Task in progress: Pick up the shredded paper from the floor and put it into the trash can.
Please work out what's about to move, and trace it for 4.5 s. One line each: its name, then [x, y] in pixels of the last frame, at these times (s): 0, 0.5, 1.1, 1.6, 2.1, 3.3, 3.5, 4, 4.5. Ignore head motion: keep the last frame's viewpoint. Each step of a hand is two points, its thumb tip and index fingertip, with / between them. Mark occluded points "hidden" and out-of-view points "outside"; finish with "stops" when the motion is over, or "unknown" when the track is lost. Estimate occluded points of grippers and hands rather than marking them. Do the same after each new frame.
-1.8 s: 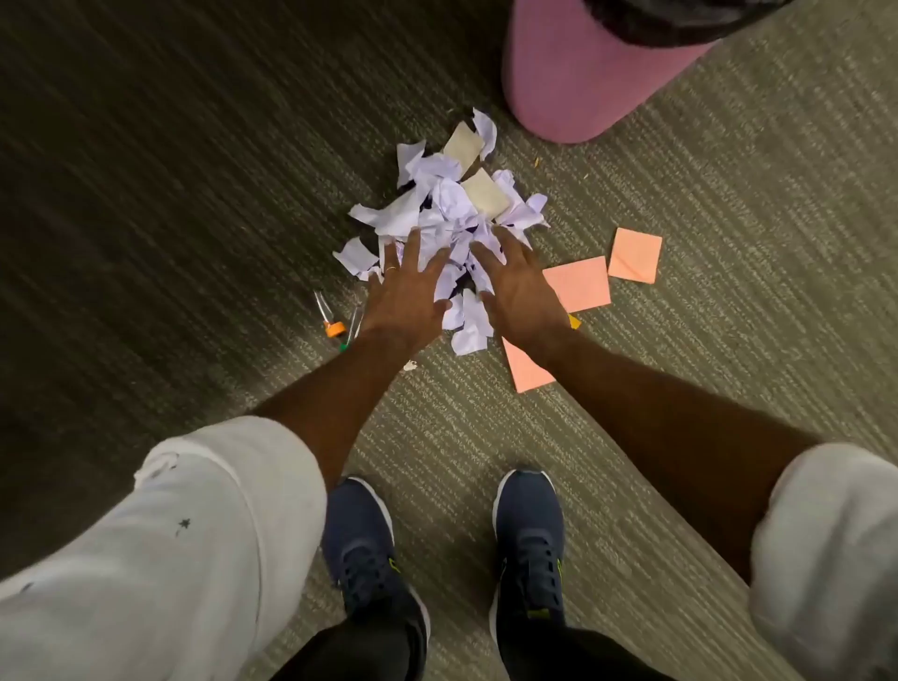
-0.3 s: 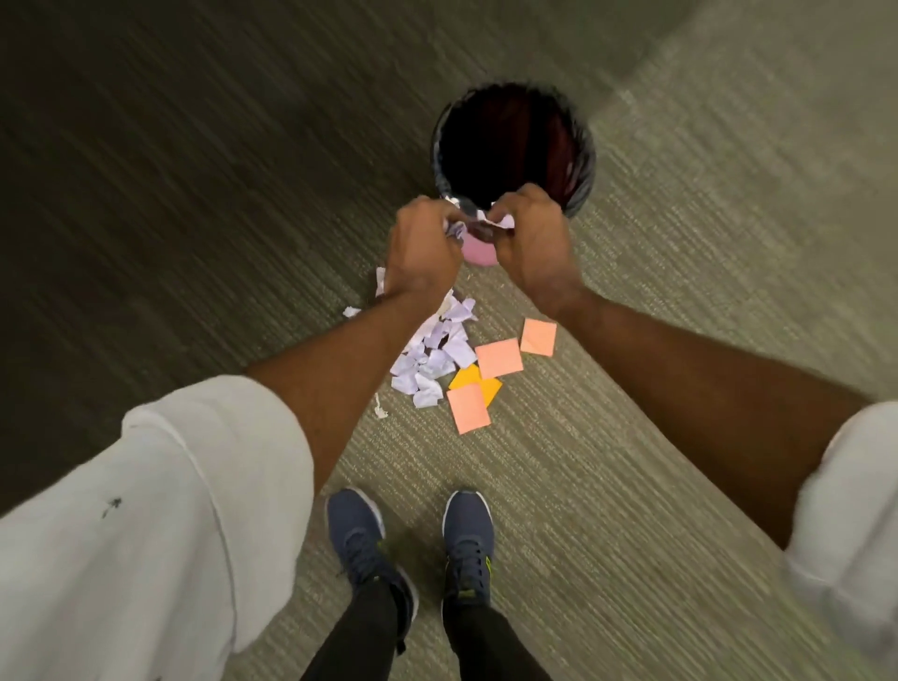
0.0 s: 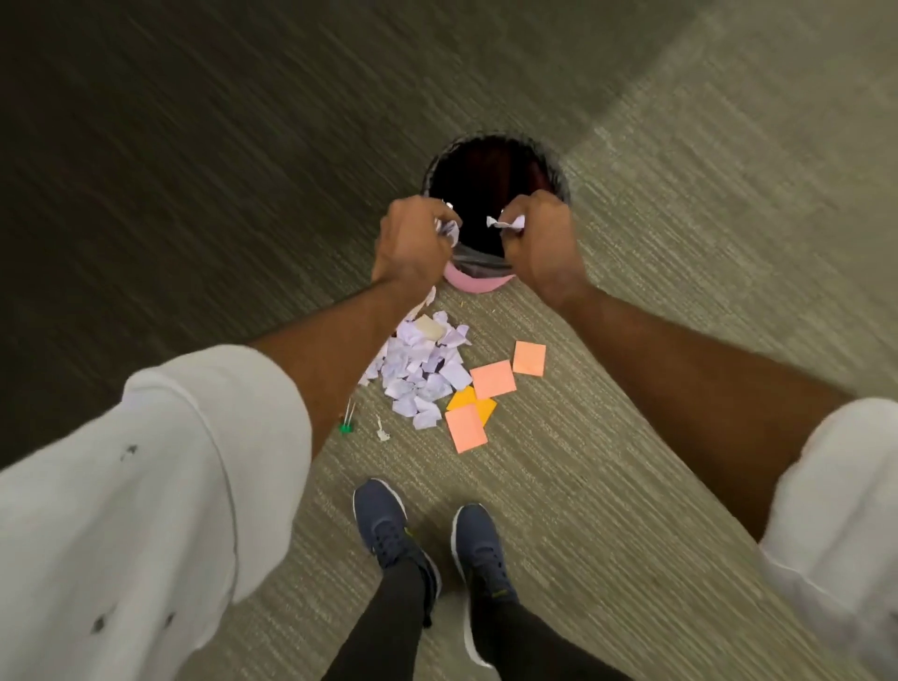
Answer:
bunch of white paper scraps: [448, 229] [490, 197] [466, 225] hidden hidden hidden hidden hidden hidden
bunch of white paper scraps: [507, 223] [516, 203] hidden hidden hidden hidden hidden hidden hidden
bunch of white paper scraps: [421, 407] [421, 407] [421, 407] [421, 407] [413, 408] [408, 388] [406, 371] [437, 302] [505, 202]
left hand: [443, 240]/[456, 224] [484, 196]/[489, 177] [457, 266]/[457, 245] [405, 400]/[394, 375] [409, 423]/[406, 390] [394, 389]/[397, 383] [395, 379]/[396, 368] [425, 312]/[424, 294] [495, 199]/[492, 178]
right hand: [521, 238]/[503, 227] [537, 206]/[522, 195] [514, 250]/[499, 234] [447, 392]/[433, 374] [440, 428]/[416, 410] [437, 386]/[419, 380] [441, 371]/[422, 365] [474, 299]/[456, 282] [522, 208]/[511, 187]

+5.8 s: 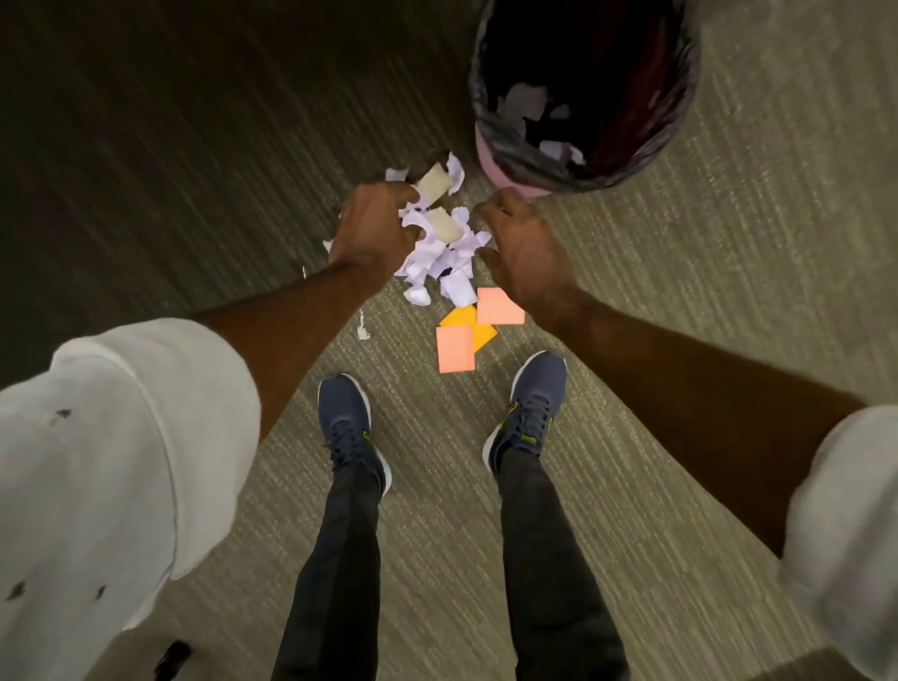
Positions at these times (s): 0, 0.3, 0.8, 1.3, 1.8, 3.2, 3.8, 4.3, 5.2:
bunch of white paper scraps: hidden hidden [428, 275] [429, 279] [434, 270] [502, 159] [602, 57] [564, 85] hidden
left hand: [425, 233]/[414, 203] [416, 298]/[410, 261] [422, 312]/[430, 254] [404, 279]/[411, 269] [411, 287]/[405, 271] [476, 184]/[465, 202] [616, 71]/[588, 82] [556, 137]/[552, 116] [376, 360]/[371, 335]
right hand: [492, 256]/[481, 213] [468, 305]/[459, 269] [442, 296]/[440, 257] [447, 282]/[441, 270] [453, 270]/[443, 261] [544, 161]/[532, 156] [598, 87]/[601, 89] [599, 147]/[597, 112] [443, 347]/[426, 321]

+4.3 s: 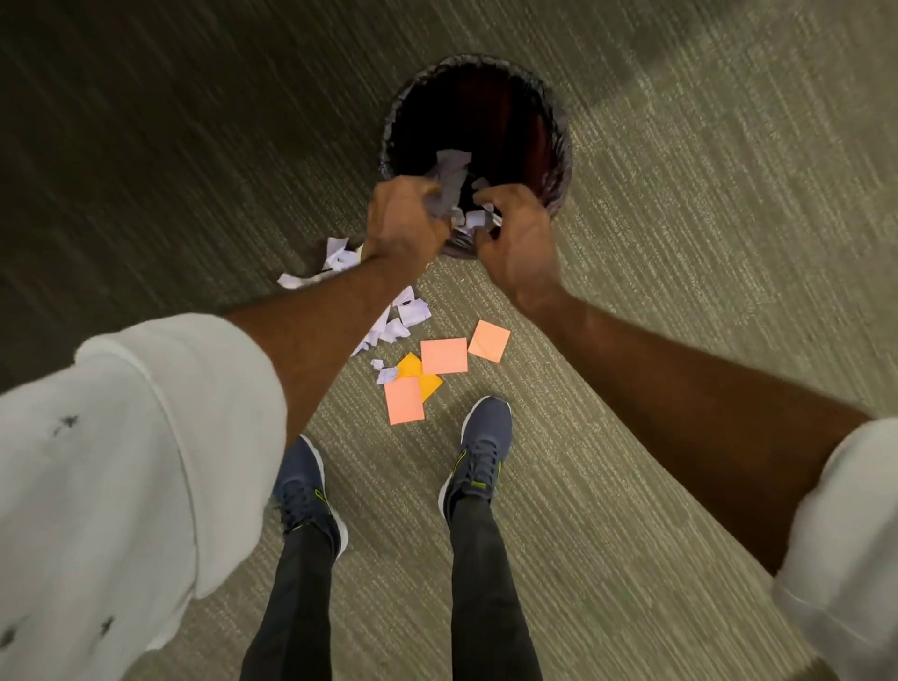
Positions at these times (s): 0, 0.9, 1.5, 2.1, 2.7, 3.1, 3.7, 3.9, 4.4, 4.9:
bunch of white paper scraps: hidden hidden [313, 370] [355, 349] [336, 351] [337, 352] [320, 335] [322, 308] [435, 202] [484, 183]
bunch of white paper scraps: hidden [371, 318] [371, 318] [371, 318] [373, 319] [376, 317] [358, 330] [365, 283] [460, 187] hidden
left hand: [450, 220]/[445, 203] [323, 417]/[318, 393] [305, 374]/[316, 367] [352, 360]/[358, 333] [324, 353]/[329, 338] [326, 349]/[331, 341] [311, 338]/[318, 328] [312, 310]/[321, 299] [428, 208]/[439, 194] [467, 173]/[480, 144]
right hand: [486, 227]/[481, 200] [388, 400]/[370, 376] [384, 377]/[366, 369] [386, 369]/[373, 363] [385, 339]/[362, 326] [383, 331]/[378, 332] [362, 332]/[354, 327] [378, 309]/[362, 305] [481, 227]/[464, 217] [535, 193]/[518, 177]

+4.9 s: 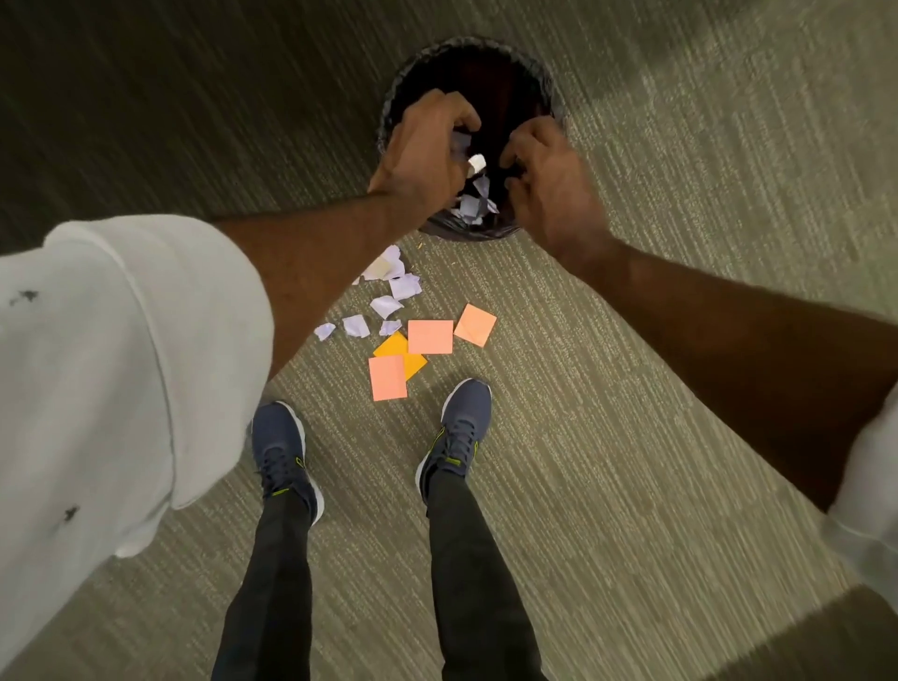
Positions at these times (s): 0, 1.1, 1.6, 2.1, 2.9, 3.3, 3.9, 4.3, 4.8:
bunch of white paper scraps: [355, 326] [355, 326] [349, 332] [334, 326] [375, 220] [439, 186] [474, 143] hidden hidden
bunch of white paper scraps: [386, 306] [386, 306] [376, 307] [371, 306] [402, 213] [476, 189] [504, 162] hidden hidden
left hand: [459, 154]/[473, 127] [342, 363]/[357, 333] [335, 344]/[347, 332] [320, 332]/[328, 328] [357, 236]/[363, 223] [423, 195]/[427, 178] [483, 170]/[476, 128] [358, 187]/[369, 160] [272, 286]/[276, 270]
right hand: [523, 180]/[508, 162] [392, 333]/[381, 303] [390, 320]/[370, 303] [383, 313]/[374, 308] [415, 230]/[404, 216] [480, 200]/[474, 185] [517, 153]/[519, 134] [465, 184]/[460, 174] [369, 289]/[354, 265]

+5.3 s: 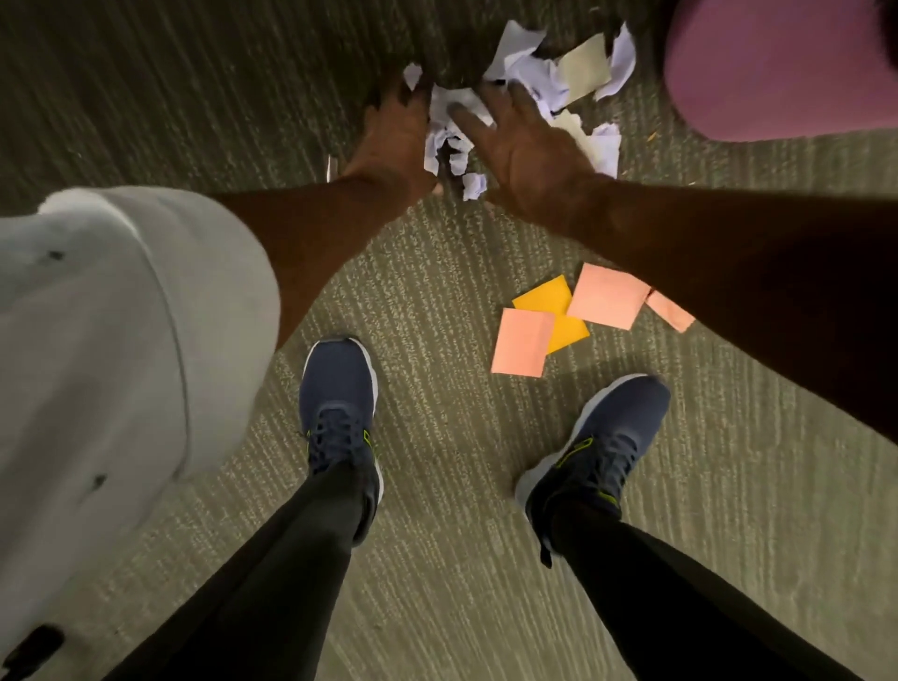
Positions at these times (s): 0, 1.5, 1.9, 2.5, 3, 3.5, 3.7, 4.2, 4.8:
bunch of white paper scraps: [421, 119] outside hidden hidden hidden hidden hidden hidden hidden
bunch of large white paper scraps: [460, 107] outside hidden hidden hidden hidden hidden hidden hidden
bunch of white paper scraps: hidden hidden hidden hidden hidden [456, 140] [456, 140] [470, 162] [487, 183]
left hand: [445, 185]/[425, 76] outside unknown
right hand: [496, 190]/[468, 103] outside unknown

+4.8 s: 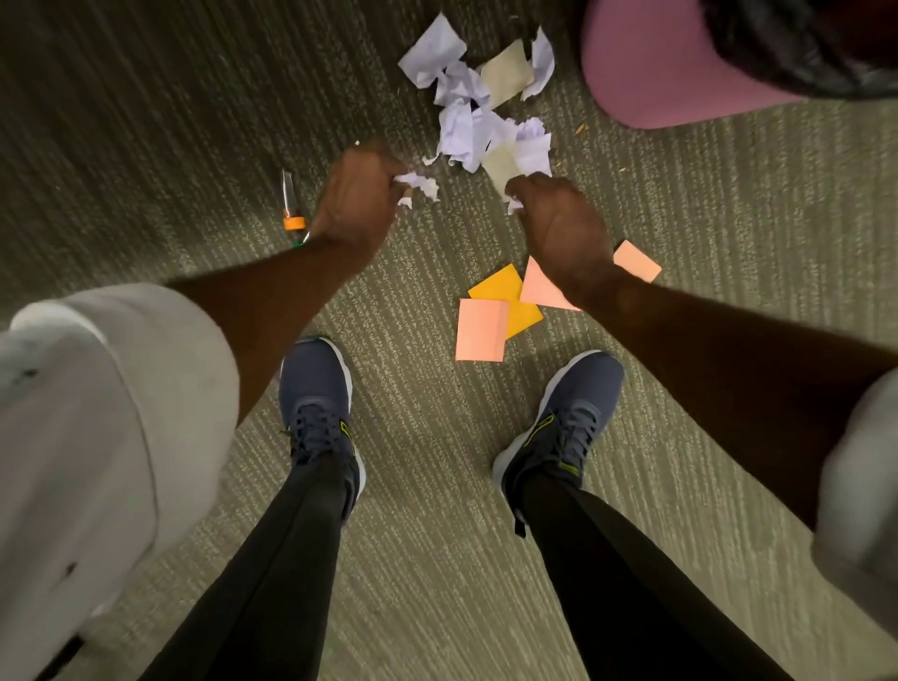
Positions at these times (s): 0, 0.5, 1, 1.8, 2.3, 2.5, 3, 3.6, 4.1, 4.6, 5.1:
bunch of white paper scraps: [415, 185] [459, 112] outside hidden hidden hidden hidden hidden hidden hidden hidden
white paper scrap: [515, 205] [566, 166] outside hidden hidden hidden hidden hidden hidden hidden hidden
bunch of tiny white paper scraps: hidden hidden hidden [413, 193] [413, 193] [413, 193] [413, 193] [395, 189] [434, 205] [433, 201] outside
beige and white paper scraps: [507, 166] [507, 166] [507, 166] [507, 166] [507, 166] [507, 166] [507, 166] [497, 169] [510, 188] [540, 183] outside
left hand: [399, 182]/[400, 185] [453, 129]/[450, 130] outside outside [387, 211]/[381, 185] [384, 226]/[376, 205] [423, 217]/[399, 185] [385, 189]/[391, 164] [428, 213]/[439, 209] [443, 207]/[439, 193] [695, 23]/outside
right hand: [536, 212]/[515, 193] [601, 187]/[573, 150] outside outside [543, 260]/[526, 200] [517, 262]/[502, 205] [501, 187]/[536, 121] [505, 185]/[522, 143] [524, 207]/[529, 179] [559, 207]/[559, 178] outside

